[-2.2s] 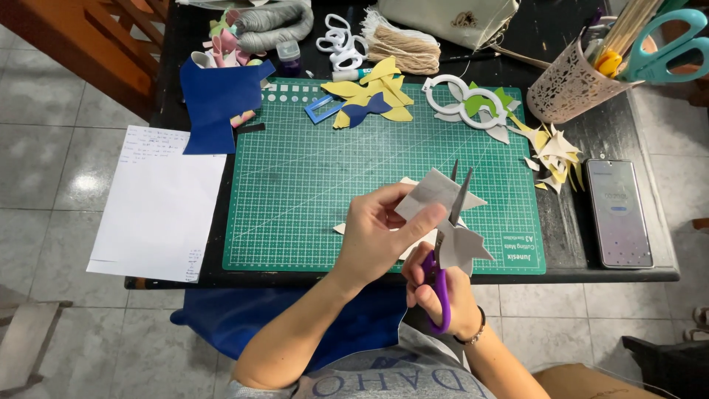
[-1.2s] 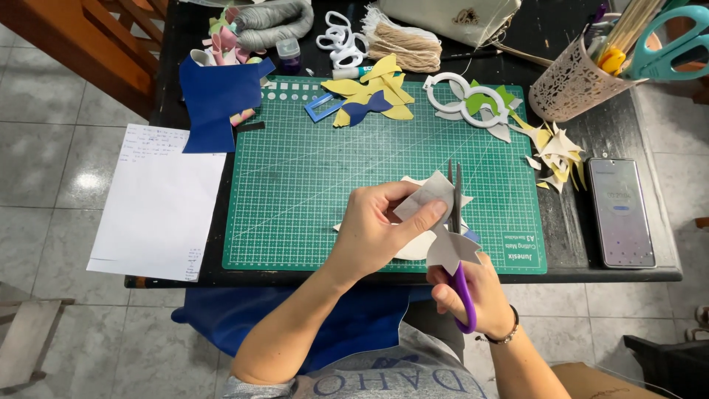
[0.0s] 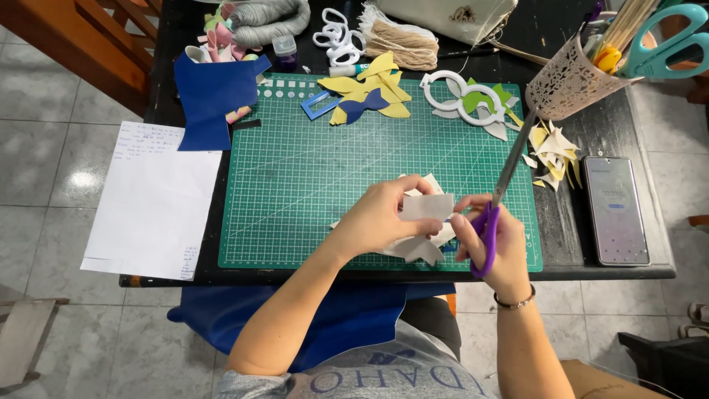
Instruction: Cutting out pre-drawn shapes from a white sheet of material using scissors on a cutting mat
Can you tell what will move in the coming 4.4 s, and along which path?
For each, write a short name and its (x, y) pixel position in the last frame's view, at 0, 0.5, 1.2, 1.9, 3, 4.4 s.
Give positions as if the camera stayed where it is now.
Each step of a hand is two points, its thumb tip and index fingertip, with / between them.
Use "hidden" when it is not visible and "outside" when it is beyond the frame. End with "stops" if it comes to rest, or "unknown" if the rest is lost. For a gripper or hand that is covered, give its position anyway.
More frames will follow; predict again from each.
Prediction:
purple-handled scissors: (495, 202) (497, 195) (445, 245) (448, 243) (441, 241) (489, 223)
small white bow-shaped cutout: (427, 219) (427, 197) (418, 188) (420, 190) (431, 208) (416, 239)
left hand: (445, 234)/(433, 205) (438, 209)/(433, 201) (426, 196)/(426, 196) (428, 199)/(428, 200) (437, 212)/(431, 217) (433, 245)/(423, 242)
right hand: (454, 220)/(456, 213) (450, 213)/(449, 209) (430, 289)/(435, 277) (432, 287)/(443, 283) (423, 281)/(417, 276) (442, 238)/(446, 233)

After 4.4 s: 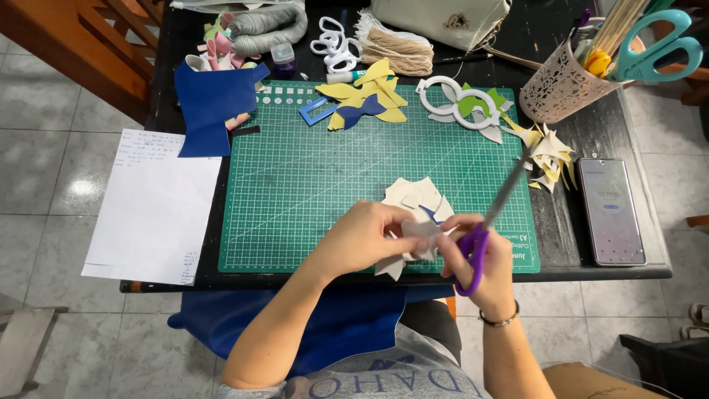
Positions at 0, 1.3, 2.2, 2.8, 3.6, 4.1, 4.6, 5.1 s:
purple-handled scissors: (486, 224) (426, 256) (433, 259) (437, 262) (439, 250) (434, 249) (436, 248) (441, 248)
small white bow-shaped cutout: (414, 241) (395, 191) (395, 197) (397, 196) (417, 219) (416, 222) (413, 223) (409, 219)
left hand: (431, 246)/(421, 243) (409, 206)/(376, 230) (410, 213)/(371, 234) (411, 215)/(365, 237) (434, 214)/(428, 223) (430, 220)/(426, 227) (426, 216)/(422, 226) (423, 213)/(418, 219)
right hand: (440, 239)/(444, 234) (409, 295)/(410, 285) (417, 303)/(428, 297) (424, 303)/(438, 301) (419, 287)/(410, 281) (414, 284)/(400, 260) (414, 279)/(411, 296) (418, 276)/(423, 287)

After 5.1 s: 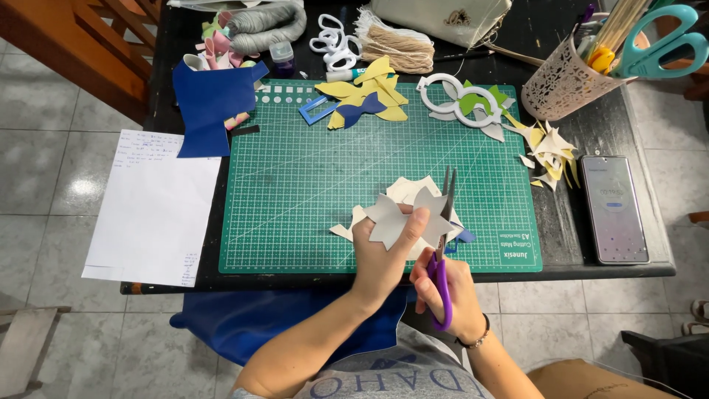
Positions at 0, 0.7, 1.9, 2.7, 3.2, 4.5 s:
purple-handled scissors: (441, 248) (454, 242) (505, 198) stops
small white bow-shaped cutout: (408, 219) (398, 217) (357, 98) (364, 98) stops
blue and white offcut: hidden (441, 219) (428, 205) (563, 154) hidden hidden
blue pointed scrap: hidden hidden hidden (441, 209) (441, 211) (540, 141)
left hand: (422, 213)/(417, 219) (411, 214)/(408, 216) (355, 97)/(350, 70) (401, 167)/(406, 156) (410, 218)/(408, 170) (405, 219)/(406, 168)
right hand: (417, 277)/(423, 288) (431, 269)/(435, 283) (449, 216)/(438, 206) (547, 152)/(545, 144) (447, 225)/(453, 209) (410, 214)/(415, 199)

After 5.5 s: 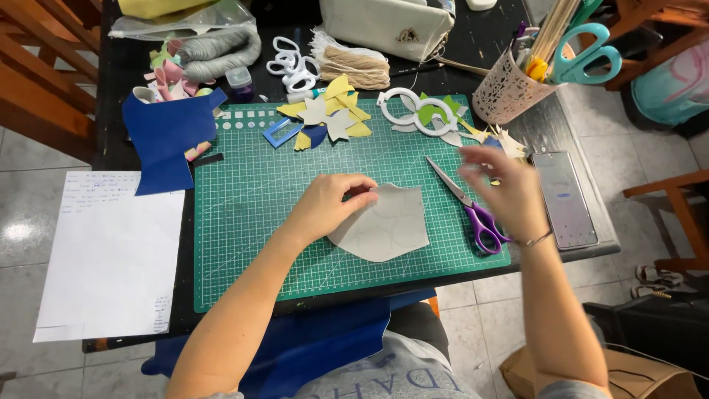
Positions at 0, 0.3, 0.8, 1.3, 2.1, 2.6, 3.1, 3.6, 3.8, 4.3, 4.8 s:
purple-handled scissors: (470, 206) (470, 206) (470, 206) (470, 206) (468, 206) (416, 244) (425, 240) (426, 245) (427, 243) (438, 249) (438, 250)
large white sheet with traced shapes: (379, 224) (386, 207) (373, 206) (379, 206) (345, 206) (353, 212) (363, 216) (364, 218) (362, 215) (372, 170) (394, 164)
left hand: (376, 196)/(378, 188) (394, 207)/(387, 194) (442, 262)/(415, 244) (430, 229)/(425, 226) (387, 207)/(354, 180) (400, 213)/(402, 226) (411, 212)/(407, 214) (414, 214)/(409, 210) (411, 218)/(414, 249) (403, 211)/(401, 174) (416, 210)/(401, 152)
right hand: (456, 173)/(458, 152) (413, 203)/(414, 192) (424, 204)/(427, 185) (415, 201)/(419, 189) (477, 235)/(482, 209) (389, 295)/(394, 255) (398, 291)/(406, 264) (396, 288)/(405, 266) (397, 287)/(406, 269) (420, 301)/(423, 273) (425, 306)/(422, 272)

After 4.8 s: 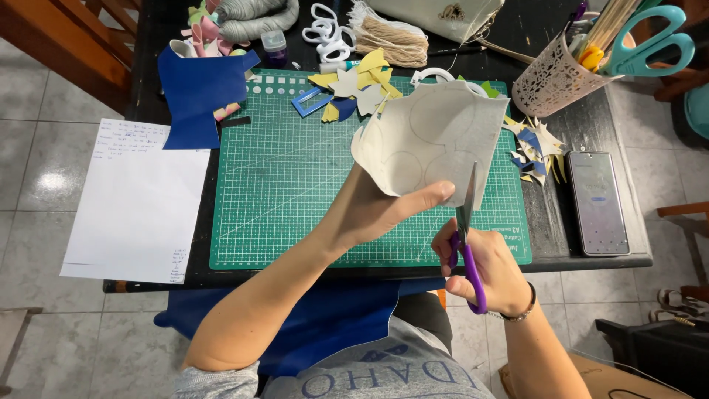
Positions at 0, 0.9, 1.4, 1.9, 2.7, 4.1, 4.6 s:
purple-handled scissors: (463, 236) (467, 237) (470, 227) (469, 230) (474, 235) (480, 237) (480, 240)
large white sheet with traced shapes: (429, 142) (429, 143) (409, 174) (409, 185) (399, 182) (399, 174) (399, 173)
left hand: (449, 189)/(439, 128) (450, 187)/(441, 132) (461, 196)/(453, 237) (458, 211)/(442, 245) (463, 200)/(452, 197) (447, 204)/(446, 187) (448, 209)/(441, 185)
right hand: (442, 292)/(442, 259) (440, 283)/(451, 263) (440, 283)/(425, 258) (437, 286)/(419, 248) (441, 284)/(437, 271) (447, 290)/(439, 266) (447, 288)/(451, 274)

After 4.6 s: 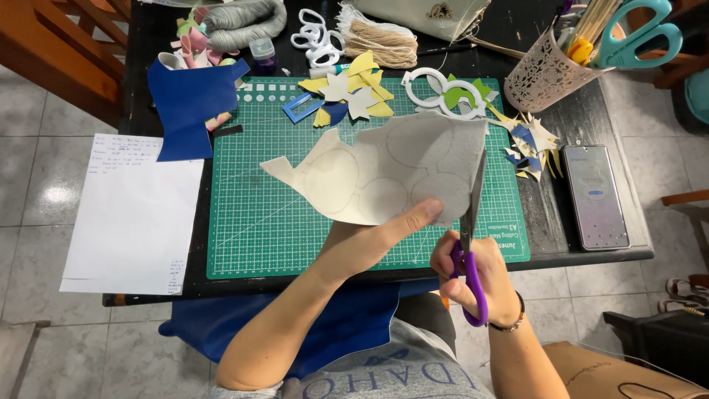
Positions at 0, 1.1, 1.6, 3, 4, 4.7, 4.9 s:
purple-handled scissors: (466, 237) (471, 244) (467, 241) (477, 250) (479, 250) (470, 250) (458, 258)
large white sheet with traced shapes: (388, 173) (396, 171) (404, 167) (434, 171) (444, 179) (422, 177) (415, 185)
left hand: (436, 207)/(431, 183) (435, 214)/(423, 177) (432, 213)/(419, 157) (427, 230)/(417, 216) (429, 232)/(398, 240) (439, 208)/(418, 183) (443, 211)/(403, 167)
right hand: (442, 286)/(447, 272) (463, 293)/(465, 283) (458, 303)/(455, 280) (473, 310)/(480, 286) (486, 306)/(494, 284) (465, 301)/(451, 283) (448, 293)/(425, 275)

